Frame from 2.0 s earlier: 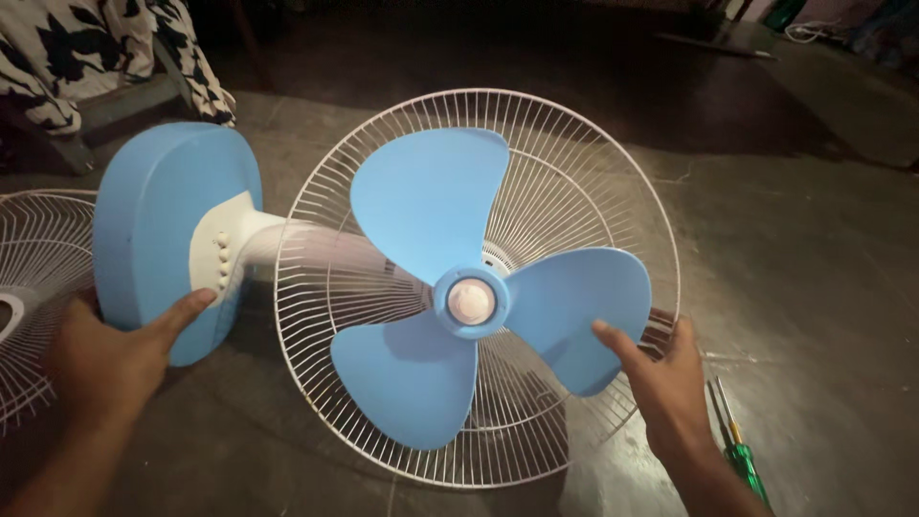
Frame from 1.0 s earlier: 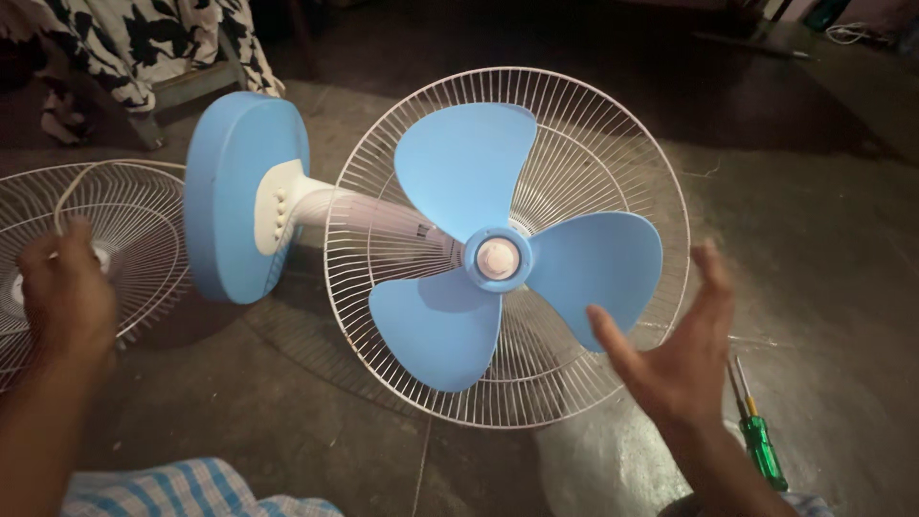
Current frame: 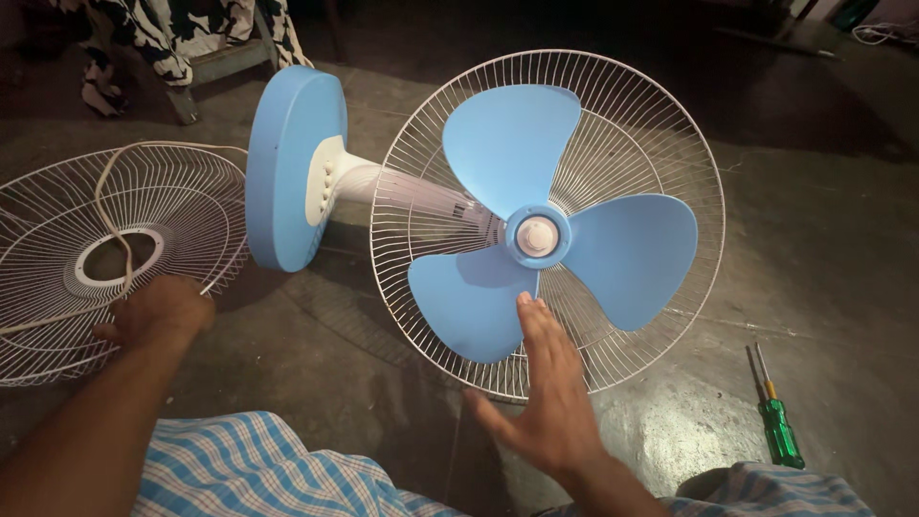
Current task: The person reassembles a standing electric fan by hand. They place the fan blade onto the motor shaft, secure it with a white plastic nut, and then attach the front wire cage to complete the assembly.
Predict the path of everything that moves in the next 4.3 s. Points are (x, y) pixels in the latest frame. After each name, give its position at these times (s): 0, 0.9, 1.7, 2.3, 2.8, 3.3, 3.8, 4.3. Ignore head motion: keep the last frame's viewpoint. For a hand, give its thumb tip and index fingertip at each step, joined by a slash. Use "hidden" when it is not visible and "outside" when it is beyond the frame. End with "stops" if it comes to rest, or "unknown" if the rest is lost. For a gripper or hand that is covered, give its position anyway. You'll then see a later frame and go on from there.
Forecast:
blue three-wing fan blade: (538, 234) (538, 234) (538, 234) (518, 223) (527, 224) stops
white plastic blade nut: (537, 236) (537, 236) (537, 236) (517, 224) (522, 227) stops
left hand: (205, 302)/(190, 296) (173, 286)/(159, 283) (189, 262)/(149, 255) (483, 260)/(458, 217) (495, 263)/(469, 243) (500, 281)/(472, 261) (500, 291)/(479, 258) (486, 287)/(481, 253)
right hand: (473, 397)/(529, 296) (485, 373)/(542, 288) (527, 309)/(604, 232) (499, 248)/(497, 218) (533, 250)/(527, 236) (515, 249)/(525, 230) (528, 248)/(523, 231) (538, 257)/(524, 237)

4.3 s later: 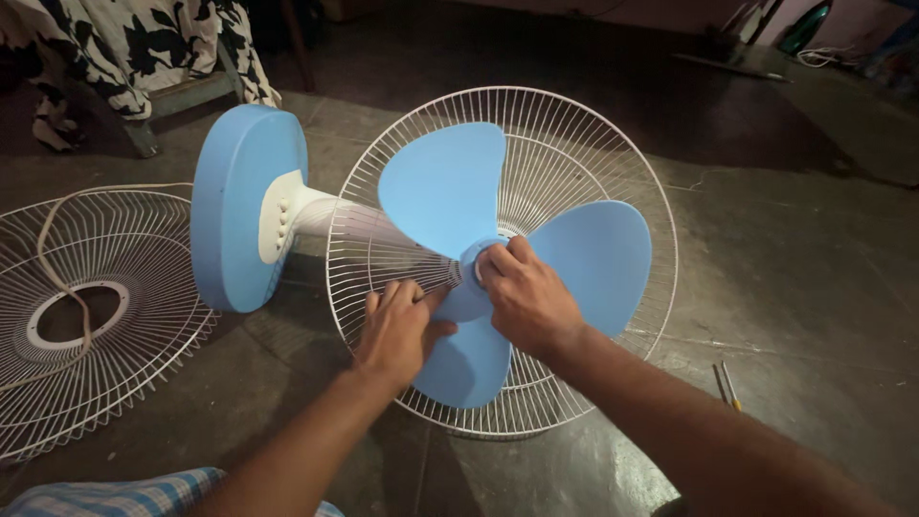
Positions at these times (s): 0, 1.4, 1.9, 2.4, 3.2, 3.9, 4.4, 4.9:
white front wire cage: (79, 314) (69, 324) (36, 321) outside (252, 63) (526, 255) (511, 273) (504, 273)
left hand: (452, 327)/(447, 291) (186, 398)/(155, 369) (117, 342)/(87, 340) (234, 349)/(228, 337) (17, 224)/(44, 222) (329, 271)/(342, 266) (405, 307)/(355, 277) (405, 303)/(357, 282)
right hand: (502, 296)/(487, 277) (423, 415)/(445, 341) (396, 453)/(408, 376) (397, 449)/(410, 377) (608, 257)/(601, 230) (673, 288)/(696, 280) (649, 282)/(663, 276) (632, 280)/(654, 278)

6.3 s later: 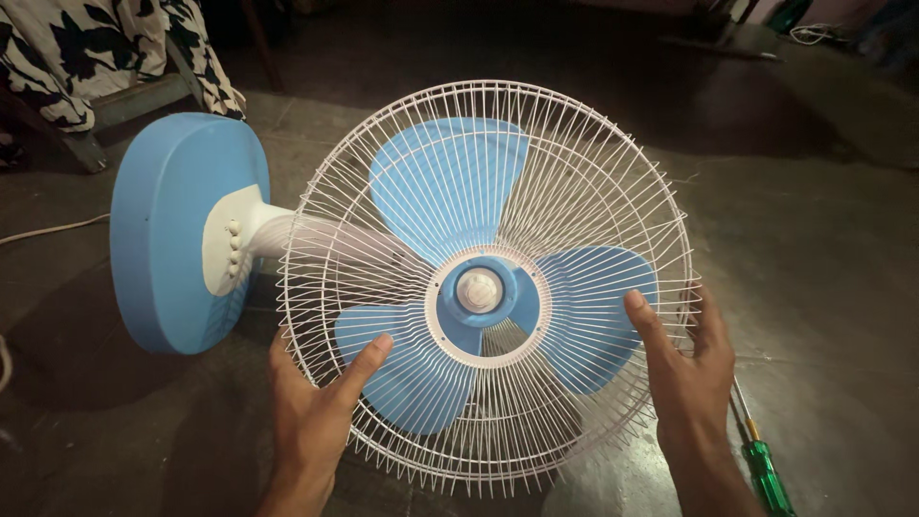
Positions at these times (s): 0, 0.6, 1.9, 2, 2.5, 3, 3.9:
white front wire cage: (485, 303) (480, 299) (481, 300) (480, 299) (481, 299) (481, 300) (460, 294)
left hand: (385, 342)/(342, 308) (383, 344)/(323, 307) (361, 329)/(242, 307) (343, 326)/(209, 303) (251, 309)/(87, 338) (327, 326)/(283, 327) (305, 312)/(303, 307)
right hand: (632, 300)/(669, 273) (630, 296)/(676, 258) (633, 294)/(695, 271) (641, 292)/(696, 273) (669, 287)/(682, 283) (675, 286)/(661, 294) (657, 302)/(625, 309)

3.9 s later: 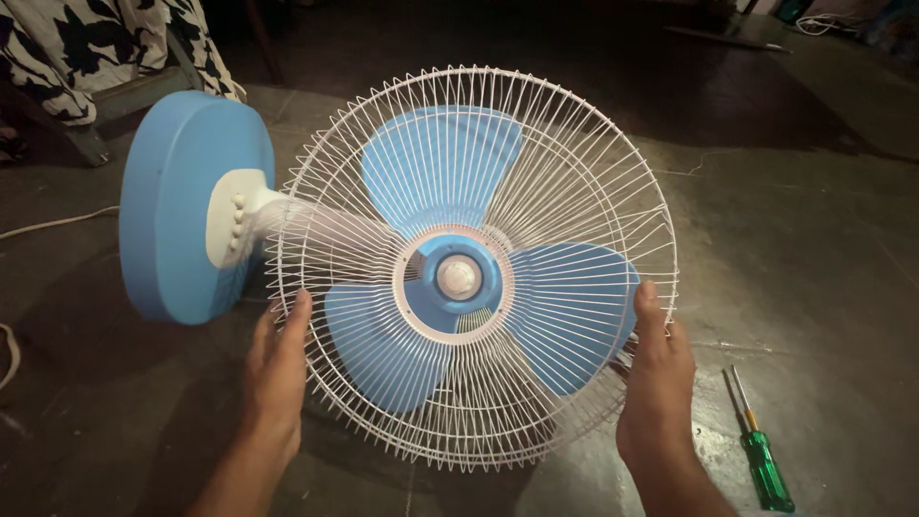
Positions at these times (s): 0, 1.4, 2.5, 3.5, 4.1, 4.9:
blue and white electric fan: (388, 248) (382, 240) (403, 248) (404, 253) stops
white front wire cage: (454, 283) (438, 278) (482, 284) (488, 286) (496, 282) (515, 275)
blue three-wing fan blade: (459, 276) (448, 272) (478, 275) (484, 278) (488, 273) (502, 269)
white plastic blade nut: (458, 279) (447, 274) (476, 276) (483, 280) (487, 274) (501, 269)
left hand: (299, 301)/(299, 297) (303, 328)/(326, 339) (360, 354)/(360, 380) (344, 313)/(323, 301) (327, 302)/(303, 289) (379, 321)/(329, 301)
right hand: (651, 290)/(620, 299) (629, 308)/(617, 296) (654, 275)/(669, 304) (611, 340)/(626, 351) (622, 337)/(668, 370) (624, 328)/(663, 349)

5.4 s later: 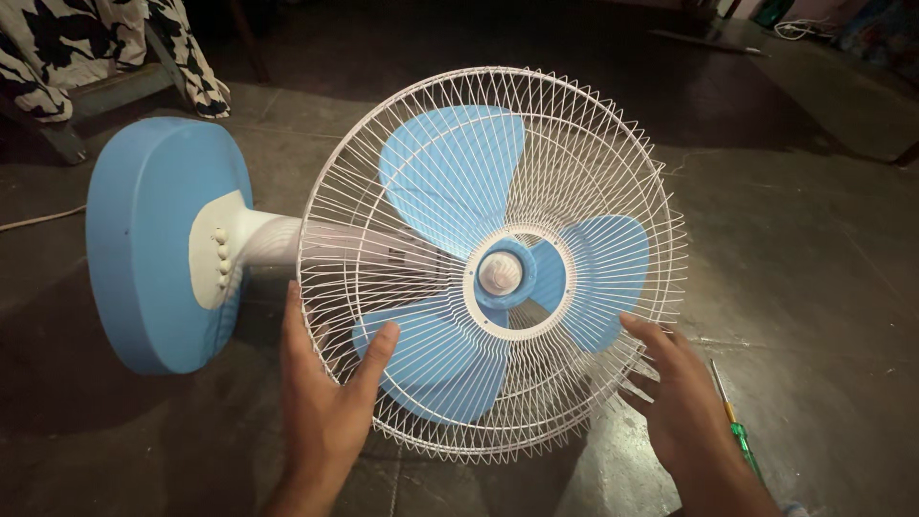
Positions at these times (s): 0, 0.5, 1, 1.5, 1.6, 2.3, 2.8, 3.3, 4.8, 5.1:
blue and white electric fan: (409, 261) (409, 263) (412, 261) (412, 258) (414, 259) (407, 266) (413, 280) (411, 274) (398, 272) (402, 273)
white front wire cage: (518, 281) (521, 280) (522, 277) (516, 278) (518, 278) (512, 275) (534, 261) (531, 259) (486, 268) (487, 270)
blue three-wing fan blade: (503, 273) (502, 274) (504, 271) (500, 272) (501, 271) (494, 273) (511, 267) (509, 260) (479, 268) (480, 270)
white plastic blade nut: (500, 274) (499, 276) (501, 271) (497, 272) (498, 271) (493, 275) (513, 267) (509, 260) (478, 268) (479, 270)
right hand: (634, 324)/(632, 321) (628, 329)/(651, 310) (635, 324)/(678, 333) (674, 320)/(757, 334) (661, 328)/(725, 343) (588, 358)/(599, 384) (616, 325)/(620, 345) (620, 318)/(612, 328) (610, 315)/(644, 305) (609, 310)/(646, 292)

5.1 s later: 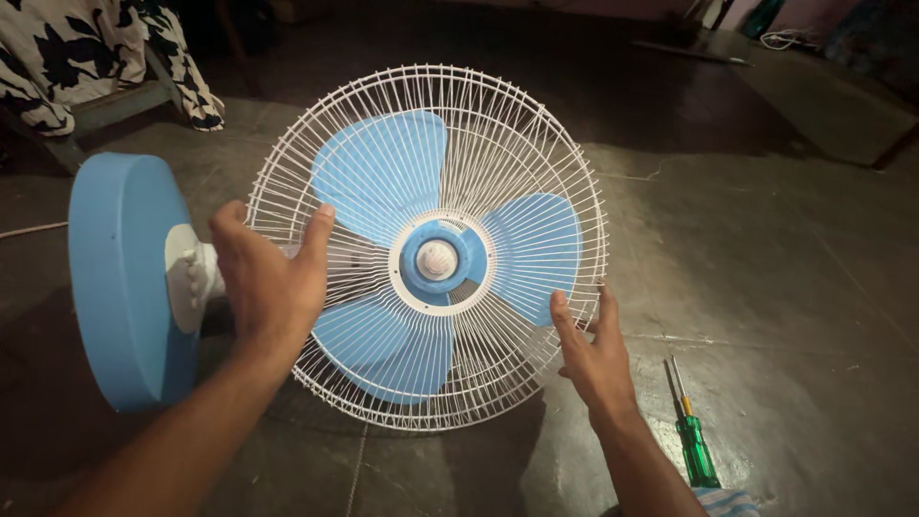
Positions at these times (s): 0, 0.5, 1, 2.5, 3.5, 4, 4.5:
white front wire cage: (442, 260) (443, 259) (443, 260) (426, 262) (418, 270) (417, 266) (408, 271)
blue three-wing fan blade: (437, 260) (440, 262) (436, 260) (426, 262) (418, 267) stops
white plastic blade nut: (435, 260) (439, 262) (436, 260) (425, 262) (418, 267) (419, 267) (412, 269)
left hand: (329, 215)/(237, 205) (327, 215)/(239, 214) (335, 220)/(243, 217) (298, 243)/(265, 243) (208, 254)/(77, 158) (180, 276)/(61, 187) (197, 271)/(96, 200)
right hand: (555, 296)/(598, 282) (557, 297)/(610, 276) (558, 288)/(605, 275) (561, 299)/(586, 314) (575, 297)/(562, 296) (558, 303)/(556, 293) (557, 310)/(556, 306)

